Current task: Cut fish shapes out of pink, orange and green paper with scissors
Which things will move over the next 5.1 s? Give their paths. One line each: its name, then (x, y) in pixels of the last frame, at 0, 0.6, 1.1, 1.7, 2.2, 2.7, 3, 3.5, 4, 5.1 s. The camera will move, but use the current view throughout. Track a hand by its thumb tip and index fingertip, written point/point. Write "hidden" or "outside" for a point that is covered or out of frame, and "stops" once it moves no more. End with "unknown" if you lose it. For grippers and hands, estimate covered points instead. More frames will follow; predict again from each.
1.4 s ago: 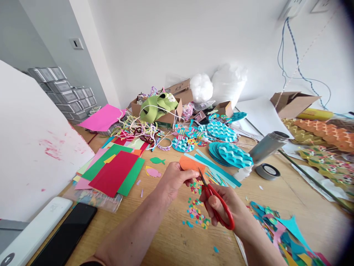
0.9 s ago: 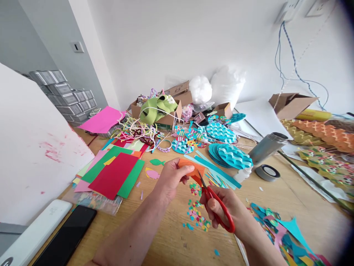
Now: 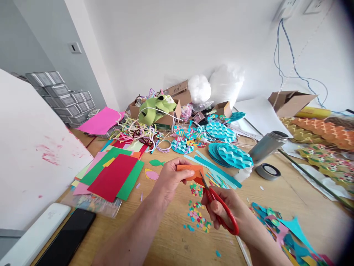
orange paper piece: (192, 171) (196, 184) (193, 187) stops
left hand: (196, 172)/(191, 167) (201, 179)/(197, 181) (200, 181)/(198, 182) (199, 178)/(197, 182) (199, 179)/(196, 182) (199, 179)/(198, 181) (199, 180)/(197, 182) (200, 180)/(198, 184) (199, 179)/(197, 182) (201, 179)/(199, 181)
right hand: (209, 202)/(203, 206) (220, 207)/(207, 212) (216, 205)/(204, 210) (215, 202)/(205, 208) (214, 205)/(204, 210) (214, 204)/(205, 209) (213, 206)/(205, 209) (212, 206)/(203, 210) (211, 203)/(202, 207) (210, 197)/(204, 207)

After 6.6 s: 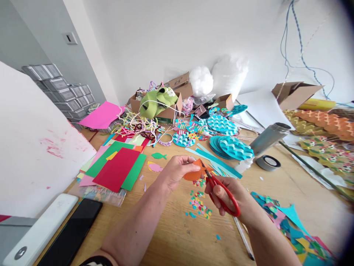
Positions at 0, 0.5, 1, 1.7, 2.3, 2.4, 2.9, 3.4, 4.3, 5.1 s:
orange paper piece: (195, 173) (194, 170) (193, 163) (192, 159) (191, 155) stops
left hand: (203, 169)/(200, 168) (200, 166)/(196, 164) (200, 165)/(193, 158) (199, 161)/(190, 152) (201, 161)/(196, 158) stops
right hand: (211, 186)/(207, 195) (210, 186)/(207, 195) (210, 185)/(208, 194) (208, 185)/(209, 194) (206, 184)/(206, 192) (205, 185)/(207, 193) (205, 186)/(204, 192) (204, 185)/(203, 192) stops

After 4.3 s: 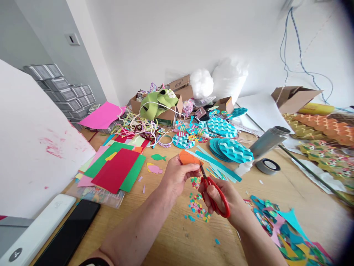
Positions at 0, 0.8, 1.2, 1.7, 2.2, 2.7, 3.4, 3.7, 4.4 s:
orange paper piece: (189, 158) (190, 158) (191, 158) (191, 158) (194, 156) (195, 155) stops
left hand: (202, 166)/(198, 163) (201, 166)/(198, 162) (203, 166)/(197, 161) (203, 168)/(196, 161) (201, 165)/(192, 155) stops
right hand: (205, 186)/(202, 194) (204, 186)/(203, 194) (206, 186)/(205, 195) (207, 188)/(206, 196) (206, 187)/(206, 195) (206, 188)/(206, 196) (206, 194)/(204, 197) stops

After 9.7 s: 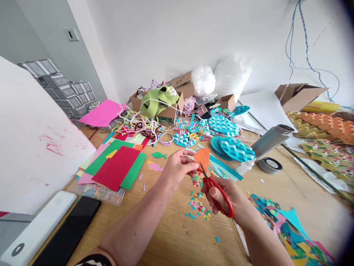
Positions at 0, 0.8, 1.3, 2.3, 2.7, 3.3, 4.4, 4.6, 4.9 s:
orange paper piece: (202, 158) (199, 161) (193, 164) (184, 152) (182, 150) (177, 146) (170, 143) stops
red-handled scissors: (213, 188) (211, 192) (207, 196) (183, 236) (185, 239) (178, 239) hidden hidden hidden
grey metal thermos: (272, 141) (272, 141) (272, 141) (272, 141) (272, 141) (272, 141) (271, 141) (280, 136) (306, 136)
left hand: (201, 165)/(195, 156) (200, 159)/(194, 156) (195, 162)/(191, 152) (183, 148)/(176, 143) (180, 147)/(173, 141) (176, 144)/(169, 139) (170, 140)/(161, 136) stops
right hand: (208, 188)/(207, 194) (204, 193)/(206, 198) (198, 207)/(199, 203) (189, 235)/(189, 234) (191, 245)/(191, 240) (189, 255)/(186, 241) (276, 130)/(278, 130) (275, 131)/(284, 133) (295, 138)/(309, 132)

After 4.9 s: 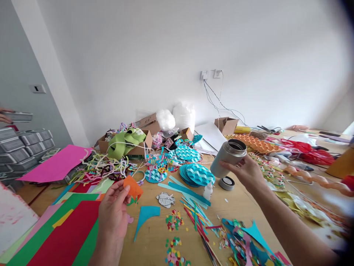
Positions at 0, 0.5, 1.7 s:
grey metal thermos: (227, 158) hidden outside

